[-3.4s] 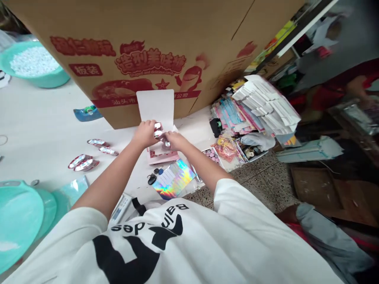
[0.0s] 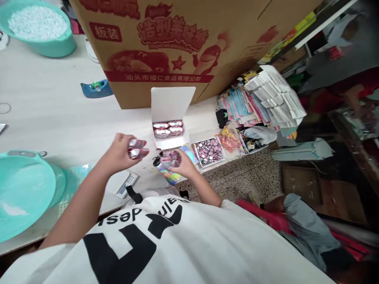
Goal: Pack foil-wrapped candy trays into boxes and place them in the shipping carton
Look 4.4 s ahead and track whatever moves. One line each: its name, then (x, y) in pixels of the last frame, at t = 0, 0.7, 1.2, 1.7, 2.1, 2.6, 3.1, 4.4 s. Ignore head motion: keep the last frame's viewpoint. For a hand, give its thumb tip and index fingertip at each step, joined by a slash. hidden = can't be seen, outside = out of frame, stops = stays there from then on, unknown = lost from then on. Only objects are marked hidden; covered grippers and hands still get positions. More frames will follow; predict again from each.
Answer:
pair of foil-wrapped candy trays: (137, 148) (175, 138) (168, 137) (167, 135) (167, 135) (167, 135) (167, 135) hidden
pair of foil-wrapped candy trays: (170, 159) (180, 136) (173, 139) (176, 139) (176, 139) hidden hidden hidden
left hand: (142, 157)/(136, 140) (173, 146)/(172, 132) (166, 148)/(166, 130) (157, 127)/(150, 124) (158, 127)/(152, 122) (185, 126)/(182, 129) (183, 126)/(180, 128) unknown
right hand: (168, 168)/(170, 151) (183, 143)/(175, 130) (178, 145)/(169, 131) (180, 129)/(180, 116) (181, 128)/(180, 120) (180, 132)/(181, 129) (180, 134)/(181, 127) (182, 131)/(179, 125)

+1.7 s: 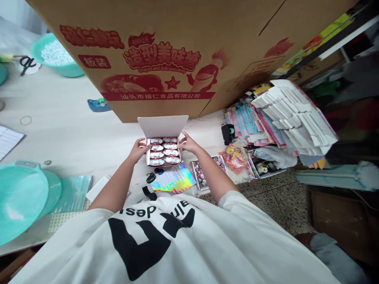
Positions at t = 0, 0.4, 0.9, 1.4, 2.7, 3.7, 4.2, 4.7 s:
left hand: (151, 144)/(146, 139) (152, 144)/(147, 138) (181, 144)/(178, 147) (179, 144)/(176, 145) unknown
right hand: (176, 146)/(178, 132) (177, 146)/(178, 136) (176, 150)/(178, 147) (175, 152)/(178, 144) (178, 149)/(176, 143) (179, 172)/(179, 165) (179, 159)/(180, 160) (180, 160)/(180, 161)

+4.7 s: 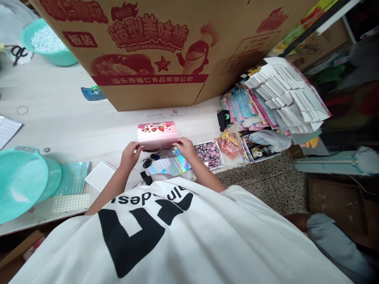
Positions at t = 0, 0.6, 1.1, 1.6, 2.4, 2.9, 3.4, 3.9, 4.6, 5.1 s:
left hand: (142, 147)/(141, 149) (144, 148)/(141, 150) (143, 153)/(143, 150) (144, 152)/(142, 152) (144, 153)/(145, 152) (145, 155)/(146, 154) (144, 155)/(146, 151) (153, 155)/(153, 142) (153, 151)/(156, 141) (155, 153)/(156, 143)
right hand: (173, 145)/(173, 146) (174, 146)/(176, 147) (172, 147)/(178, 148) (174, 147)/(177, 149) (173, 148)/(177, 148) (154, 153)/(148, 138) (148, 153)/(140, 144) (163, 151)/(157, 139) (169, 148)/(164, 144) (168, 151)/(163, 147)

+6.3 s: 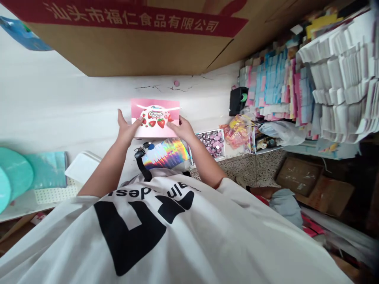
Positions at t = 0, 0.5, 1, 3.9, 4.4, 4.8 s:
pink strawberry candy box: (155, 118) (161, 126) (107, 214) (63, 246) (60, 246) (57, 247)
left hand: (145, 120)/(131, 104) (147, 126)/(146, 116) (77, 245)/(51, 221) (42, 244)/(45, 245) unknown
right hand: (167, 120)/(169, 116) (178, 115)/(168, 122) (115, 198)/(113, 197) (63, 239)/(69, 240) unknown

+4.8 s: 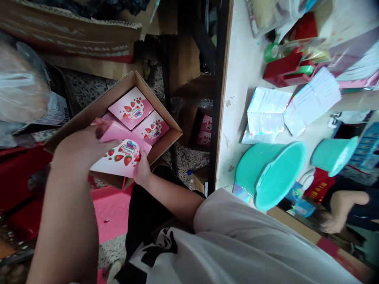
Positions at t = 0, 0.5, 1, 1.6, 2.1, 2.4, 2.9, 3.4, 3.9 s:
pink strawberry candy box: (120, 151) (134, 159) (130, 159) (143, 205) (136, 201) (139, 200) (139, 201) (140, 201) (143, 201)
pink strawberry candy box: (130, 108) (130, 108) (130, 108) (131, 108) (132, 109) (126, 119) (112, 142) (115, 143) (122, 141)
left hand: (121, 142)/(103, 135) (122, 167)/(116, 166) (117, 170)/(117, 165) unknown
right hand: (141, 147)/(126, 149) (142, 146)/(144, 148) (130, 146)/(137, 145) (147, 185)/(147, 180) (138, 184)/(139, 181) (140, 184)/(141, 181) (140, 183)/(141, 181) (141, 184)/(142, 181) (143, 185)/(143, 181)

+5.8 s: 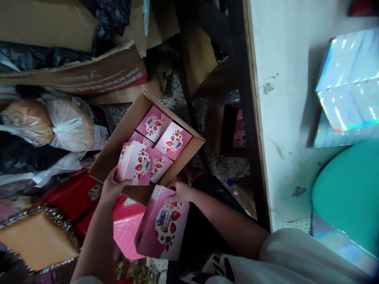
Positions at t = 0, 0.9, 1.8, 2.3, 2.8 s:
pink strawberry candy box: (134, 163) (138, 134) (149, 125) (152, 122) hidden
left hand: (132, 178)/(124, 167) (129, 146)/(104, 141) unknown

